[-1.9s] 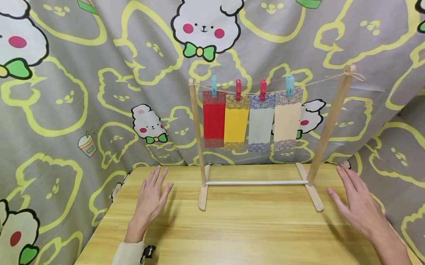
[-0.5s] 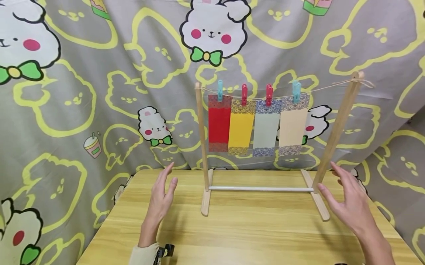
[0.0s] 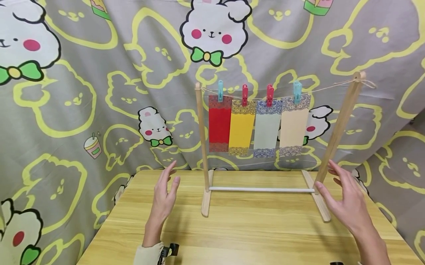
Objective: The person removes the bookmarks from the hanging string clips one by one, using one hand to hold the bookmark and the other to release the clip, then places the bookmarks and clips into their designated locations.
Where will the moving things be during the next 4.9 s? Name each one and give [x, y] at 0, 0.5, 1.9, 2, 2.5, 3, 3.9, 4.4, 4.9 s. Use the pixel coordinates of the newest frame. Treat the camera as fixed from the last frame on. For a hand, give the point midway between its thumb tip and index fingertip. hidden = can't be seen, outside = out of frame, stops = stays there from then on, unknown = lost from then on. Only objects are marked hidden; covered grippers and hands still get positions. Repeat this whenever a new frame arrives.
left hand: [177, 170] [177, 169] [185, 166] [186, 165] [189, 164] [192, 163] [195, 163] [198, 163] [200, 162]
right hand: [326, 173] [319, 171] [301, 166] [300, 166] [292, 167] [284, 167] [272, 164] [266, 160] [258, 159]

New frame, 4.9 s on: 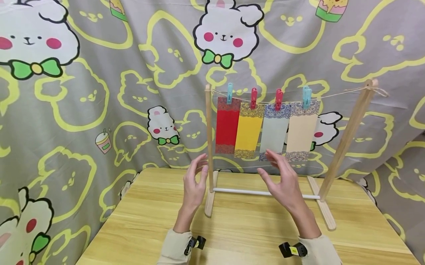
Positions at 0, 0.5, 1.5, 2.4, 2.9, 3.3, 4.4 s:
left hand: [206, 162] [210, 157] [215, 149] [224, 145] [229, 148] [224, 150] [218, 150]
right hand: [264, 161] [256, 156] [244, 143] [239, 137] [238, 130] [235, 126] [236, 97]

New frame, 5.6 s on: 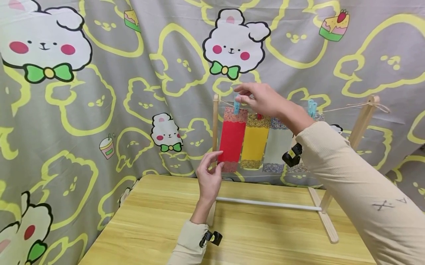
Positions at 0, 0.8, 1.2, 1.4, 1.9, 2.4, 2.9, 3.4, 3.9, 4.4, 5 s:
red bookmark: [232, 141] [232, 140] [232, 140] [232, 140] [230, 142] [228, 143] [228, 145] [225, 144] stops
light blue clothespin: [237, 105] [237, 104] [236, 103] [237, 102] [238, 96] [240, 92] [243, 89] [250, 89] [257, 93] [263, 101] [272, 116]
left hand: [223, 158] [225, 158] [223, 158] [223, 158] [222, 160] [220, 161] [218, 162] [216, 162] [215, 163] stops
right hand: [236, 95] [236, 95] [237, 93] [237, 91] [239, 85] [242, 82] [246, 77] [254, 79] [263, 85] [269, 93] [279, 110]

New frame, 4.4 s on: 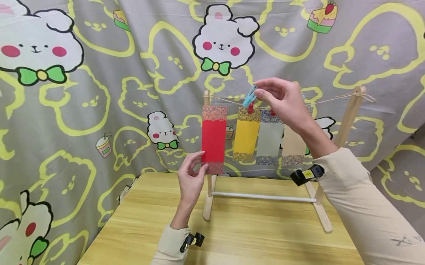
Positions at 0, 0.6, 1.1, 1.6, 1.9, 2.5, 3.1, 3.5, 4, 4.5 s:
red bookmark: [214, 141] [214, 142] [214, 144] [210, 148] [208, 148] [204, 152] [200, 154] [194, 155] [189, 155] [187, 157]
light blue clothespin: [250, 96] [260, 111] [266, 119] [273, 127] [276, 133] [284, 147] [294, 159] [302, 168] [310, 174] [319, 174]
left hand: [207, 159] [207, 161] [207, 164] [203, 166] [201, 168] [198, 172] [193, 174] [189, 175] [183, 175] [181, 176]
right hand: [256, 88] [267, 105] [273, 114] [281, 123] [285, 129] [295, 144] [308, 156] [315, 165] [324, 172] [334, 172]

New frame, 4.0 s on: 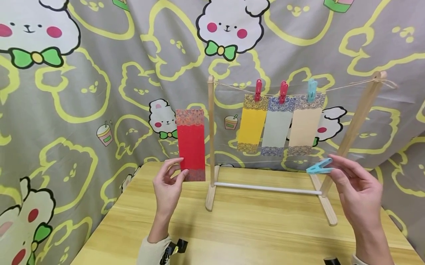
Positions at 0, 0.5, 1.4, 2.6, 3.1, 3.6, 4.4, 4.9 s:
red bookmark: [191, 146] [189, 147] [185, 149] [185, 153] [184, 155] [186, 158] [188, 162] [190, 164]
light blue clothespin: [319, 167] [329, 167] [343, 170] [335, 174] [331, 176] [329, 178] [325, 181] [321, 183]
left hand: [185, 167] [183, 167] [179, 168] [178, 170] [178, 171] [179, 173] [181, 176] [183, 177]
right hand: [335, 165] [346, 166] [358, 167] [346, 170] [343, 173] [338, 174] [334, 177] [329, 179]

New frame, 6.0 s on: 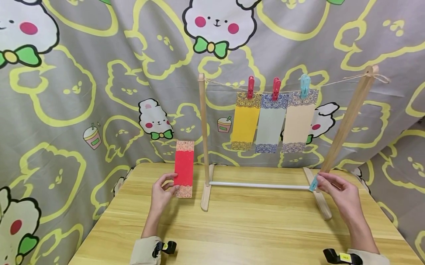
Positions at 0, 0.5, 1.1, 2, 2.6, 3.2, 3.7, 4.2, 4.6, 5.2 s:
red bookmark: [184, 169] [185, 171] [185, 172] [186, 176] [187, 177] [189, 181] [190, 183] [191, 185] stops
light blue clothespin: [314, 183] [313, 186] [312, 188] [310, 194] [311, 197] [311, 199] [311, 202] [310, 204] [309, 205] [307, 207]
left hand: [177, 183] [178, 184] [178, 185] [180, 187] [181, 190] [182, 193] [183, 194] [183, 196] [184, 197] [185, 199]
right hand: [321, 179] [320, 180] [319, 182] [315, 187] [315, 189] [314, 193] [313, 195] [310, 197] [307, 198] [306, 201]

